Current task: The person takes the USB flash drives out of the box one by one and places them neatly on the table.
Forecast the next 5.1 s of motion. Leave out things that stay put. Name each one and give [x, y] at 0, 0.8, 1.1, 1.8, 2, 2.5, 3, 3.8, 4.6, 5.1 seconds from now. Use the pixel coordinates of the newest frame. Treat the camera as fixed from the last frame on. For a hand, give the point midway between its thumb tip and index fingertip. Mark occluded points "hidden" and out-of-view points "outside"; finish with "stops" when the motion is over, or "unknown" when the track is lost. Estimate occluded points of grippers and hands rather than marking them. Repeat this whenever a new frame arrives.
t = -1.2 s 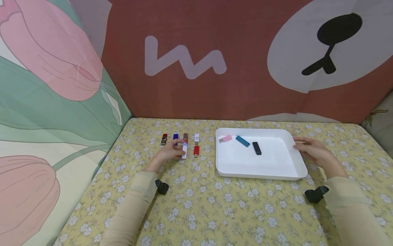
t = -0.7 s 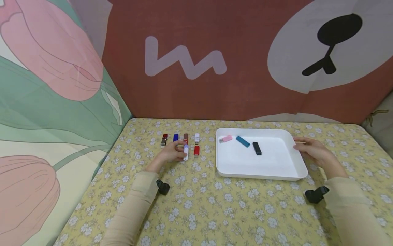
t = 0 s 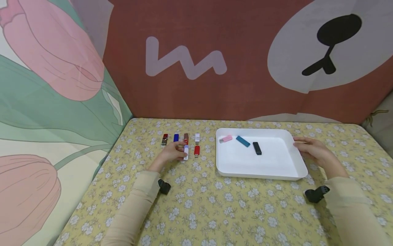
left hand: [188, 150] [188, 151] [189, 145] [209, 132] [214, 131] [227, 134] [232, 135] [234, 136] [232, 139] [233, 141]

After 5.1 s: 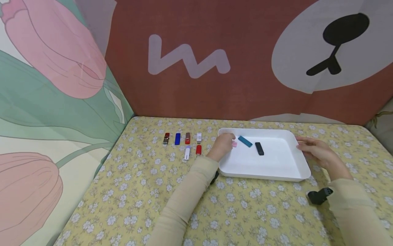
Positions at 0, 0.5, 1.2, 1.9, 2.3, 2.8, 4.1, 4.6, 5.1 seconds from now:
pink USB flash drive: [234, 143] [238, 149] [239, 150] [240, 144] [240, 141] [237, 140] [205, 139] [193, 140] [187, 141]
left hand: [235, 141] [240, 148] [241, 151] [244, 146] [244, 140] [242, 140] [208, 135] [196, 135] [190, 138]

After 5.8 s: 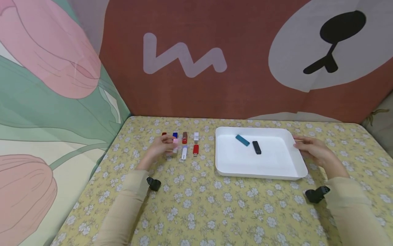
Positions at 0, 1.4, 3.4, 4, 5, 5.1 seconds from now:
pink USB flash drive: [175, 145] [173, 151] stops
left hand: [177, 141] [175, 149] [176, 141] [203, 134] [236, 138] [237, 138]

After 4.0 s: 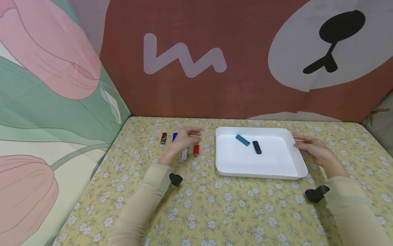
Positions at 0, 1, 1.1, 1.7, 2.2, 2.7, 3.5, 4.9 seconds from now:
teal USB flash drive: [243, 140] [243, 140] [243, 140] [243, 140] [241, 143] [240, 143] [243, 149] [244, 153]
left hand: [203, 134] [236, 137] [237, 138] [241, 139] [243, 140] [243, 142] [246, 148] [247, 155]

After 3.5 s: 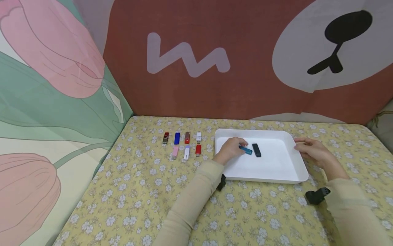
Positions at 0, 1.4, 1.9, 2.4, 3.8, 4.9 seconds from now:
teal USB flash drive: [246, 150] [247, 154] [245, 149] [237, 147] [212, 147] [189, 145]
left hand: [248, 149] [250, 156] [249, 152] [241, 144] [216, 144] [192, 141]

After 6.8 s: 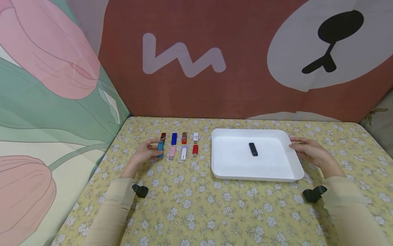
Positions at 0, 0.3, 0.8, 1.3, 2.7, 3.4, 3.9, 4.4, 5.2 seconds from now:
left hand: [163, 145] [163, 147] [162, 148] [162, 149] [161, 150] [161, 151] [160, 151] [161, 144] [192, 138]

